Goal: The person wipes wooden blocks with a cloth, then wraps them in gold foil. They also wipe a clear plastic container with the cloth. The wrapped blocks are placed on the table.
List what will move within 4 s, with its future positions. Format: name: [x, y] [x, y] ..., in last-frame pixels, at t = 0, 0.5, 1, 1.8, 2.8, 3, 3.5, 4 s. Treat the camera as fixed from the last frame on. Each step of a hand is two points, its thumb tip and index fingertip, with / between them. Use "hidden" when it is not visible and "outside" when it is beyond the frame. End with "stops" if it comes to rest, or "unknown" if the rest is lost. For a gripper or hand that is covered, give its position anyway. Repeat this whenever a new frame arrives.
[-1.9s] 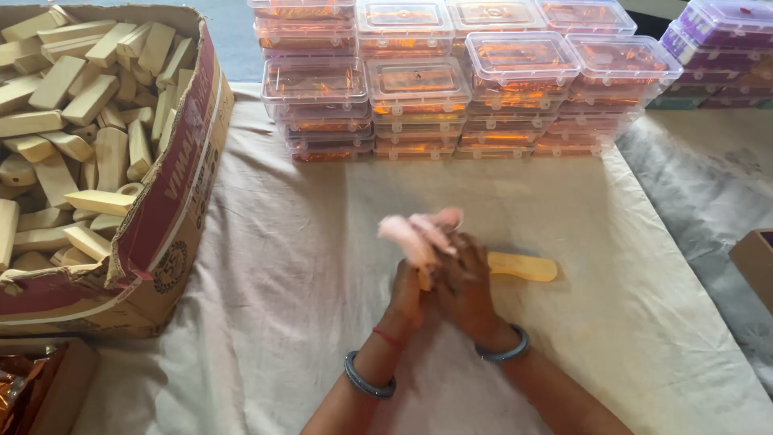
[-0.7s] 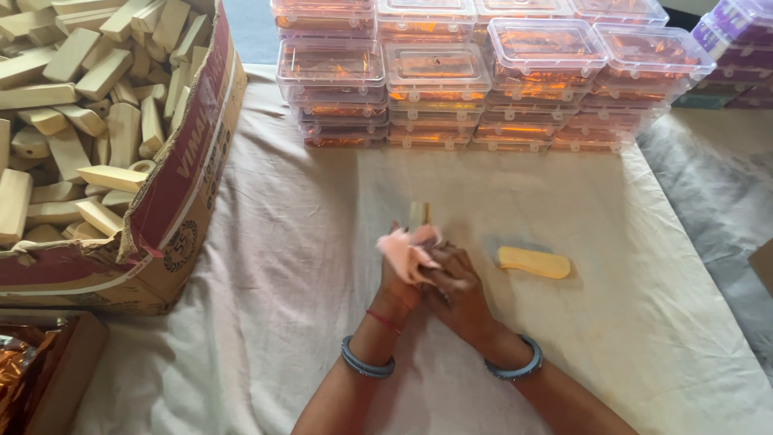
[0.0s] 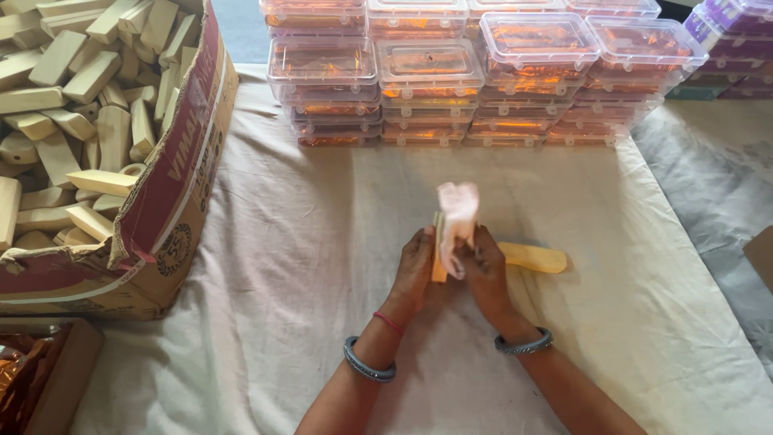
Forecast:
pink cloth: [457, 220] [456, 217] [451, 222] [456, 218] [423, 268] [471, 221] [473, 225] [419, 251]
wooden block with a slit: [438, 249] [441, 264] [437, 269] [442, 284] [421, 231] [426, 253] [443, 263] hidden
left hand: [430, 224]/[444, 241] [444, 239]/[459, 255] [439, 239]/[450, 247] [446, 242]/[461, 255] [413, 226]/[425, 229] [424, 230]/[444, 233] [445, 237]/[456, 251] [425, 229]/[441, 235]
right hand: [461, 244]/[458, 236] [458, 249]/[473, 225] [452, 242]/[451, 240] [459, 248]/[457, 231] [439, 273]/[433, 255] [459, 247]/[459, 232] [462, 232]/[459, 233] [427, 279]/[431, 251]

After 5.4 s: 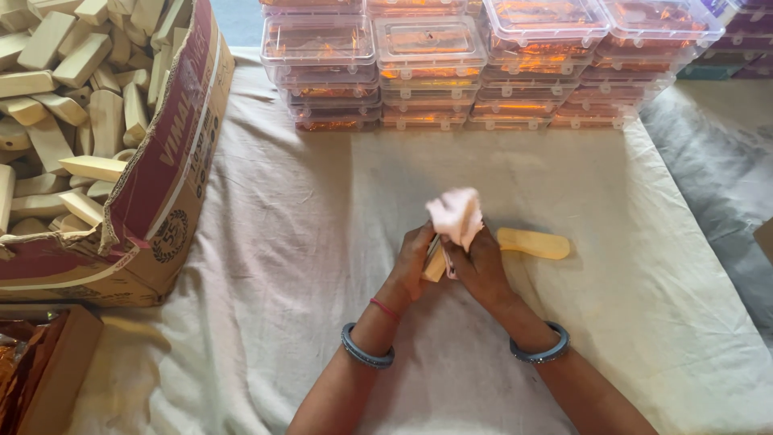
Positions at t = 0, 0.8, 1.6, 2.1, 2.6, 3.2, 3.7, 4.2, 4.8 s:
pink cloth: [455, 219] [400, 276] [597, 195] [544, 186] [441, 223] [462, 203] [435, 221] [455, 207] [441, 225]
wooden block with a slit: [436, 260] [398, 228] [282, 220] stops
rounded wooden block: [534, 244] [534, 244] [534, 244] [467, 219] [466, 210] [441, 223] [462, 205] [438, 228] [419, 215]
left hand: [431, 218]/[451, 220] [380, 207]/[403, 204] [483, 256]/[476, 214] [454, 241]/[443, 227] [436, 242]/[423, 238] [437, 242]/[424, 203] [432, 247]/[429, 235] [443, 247]/[439, 216] [422, 216]/[420, 210]
right hand: [450, 234]/[452, 225] [415, 295]/[410, 268] [637, 170]/[611, 168] [541, 187]/[564, 166] [443, 254]/[432, 228] [464, 232]/[456, 214] [450, 240]/[445, 224] [461, 231]/[459, 214] [442, 247]/[448, 215]

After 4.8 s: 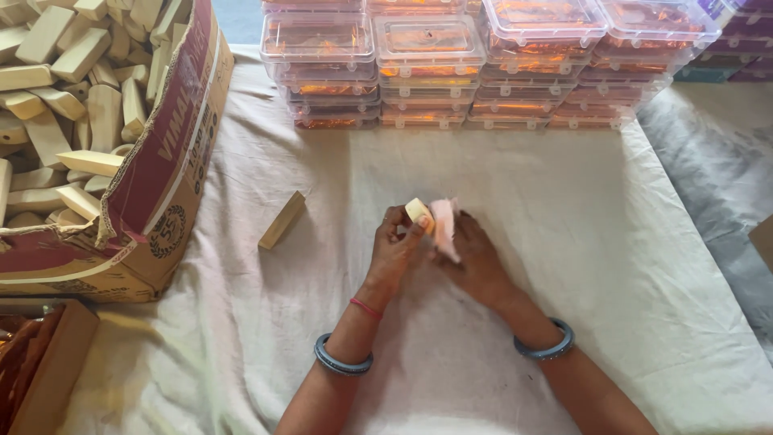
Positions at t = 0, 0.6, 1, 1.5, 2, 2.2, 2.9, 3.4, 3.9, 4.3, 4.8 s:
pink cloth: [443, 227] [436, 244] [473, 216] [477, 219] [402, 272] [423, 255] [486, 221] [418, 255] [431, 245] [473, 233] [418, 283]
rounded wooden block: [422, 217] [422, 216] [445, 257] [444, 249] [399, 223] [398, 226] [455, 272] [408, 217] [415, 237] [443, 264] [408, 232]
left hand: [424, 219]/[422, 212] [403, 213]/[423, 221] [456, 252]/[463, 247] [452, 238]/[460, 235] [383, 208]/[409, 216] [381, 209]/[402, 212] [472, 259]/[467, 245] [396, 217]/[416, 215] [399, 216]/[428, 218] [444, 235]/[458, 248] [389, 216]/[417, 226]
right hand: [444, 250]/[451, 218] [435, 254]/[446, 221] [461, 226]/[469, 207] [469, 224]/[458, 223] [415, 292]/[409, 277] [423, 283]/[418, 270] [472, 221]/[472, 225] [419, 280]/[416, 255] [436, 268]/[431, 238] [464, 229]/[453, 237] [417, 288]/[405, 266]

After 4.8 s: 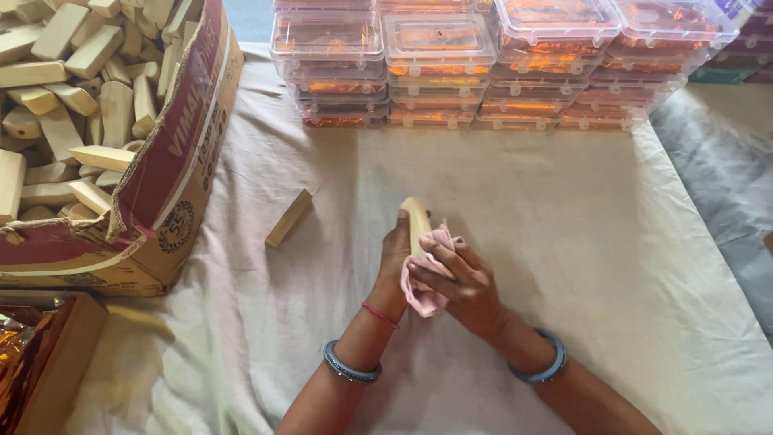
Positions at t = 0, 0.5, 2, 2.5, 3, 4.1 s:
pink cloth: [426, 277] [460, 241] [526, 215] [645, 236] [634, 222] hidden
wooden block with a slit: [289, 217] [289, 217] hidden [469, 240] [563, 240] [563, 240]
rounded wooden block: [417, 227] [435, 271] [304, 202] [490, 208] [558, 219] [524, 247]
left hand: [397, 212]/[426, 222] [437, 219]/[468, 231] [306, 212]/[291, 201] [483, 226]/[477, 196] [538, 224]/[531, 203] outside
right hand: [426, 282]/[413, 260] [451, 257]/[452, 229] [508, 209]/[509, 209] [628, 211]/[649, 215] [617, 209]/[633, 227] unknown

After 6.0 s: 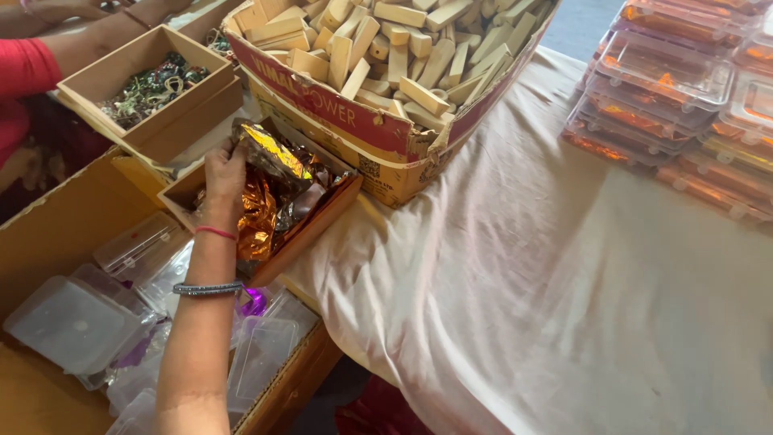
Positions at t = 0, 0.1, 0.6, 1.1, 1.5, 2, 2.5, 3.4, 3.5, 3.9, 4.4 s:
gold and silver foil sheet: [273, 157] [261, 168] [263, 176] [257, 161] [258, 155] [256, 116] [494, 263] [623, 341] [630, 341] [643, 324] [646, 319]
smooth pale pink stone: [307, 198] [307, 198] [286, 193] [264, 187] [270, 216] [260, 210] hidden hidden hidden hidden hidden
left hand: [246, 141]/[253, 140] [225, 143]/[235, 142] [224, 161]/[228, 157] [246, 157]/[252, 165] [229, 137]/[237, 132] [218, 73]/[232, 58] [537, 195]/[543, 187] [653, 263]/[661, 239] [684, 241]/[686, 215] [662, 301]/[656, 280] [723, 330]/[728, 302]
right hand: [695, 350]/[664, 311] [566, 286]/[545, 256] [311, 204]/[304, 195] [257, 221]/[250, 162] [274, 230]/[269, 218] [290, 188]/[297, 164] [536, 264]/[528, 254] [609, 349]/[619, 296] [607, 335]/[629, 292] [658, 336]/[673, 306] [616, 372]/[646, 323]

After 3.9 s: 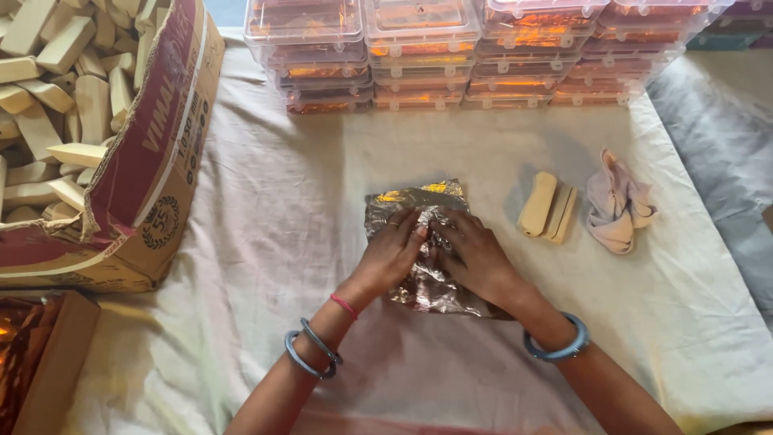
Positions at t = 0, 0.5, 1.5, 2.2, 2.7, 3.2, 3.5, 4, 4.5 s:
rounded wooden block: [537, 203] [537, 203] [513, 195] [436, 206] [430, 215] stops
left hand: [422, 230]/[417, 210] [456, 235]/[455, 206] [459, 278]/[442, 217] [470, 291]/[457, 247] [469, 294]/[458, 249] [468, 298]/[457, 253] [470, 293]/[457, 250] [408, 224]/[408, 191] [404, 227]/[403, 200]
right hand: [438, 256]/[437, 224] [425, 308]/[428, 249] [514, 215]/[526, 182] [442, 218]/[436, 188] [440, 229]/[434, 200] [457, 197]/[463, 177] [459, 197]/[459, 191] [458, 204]/[458, 193] [466, 211]/[462, 202]

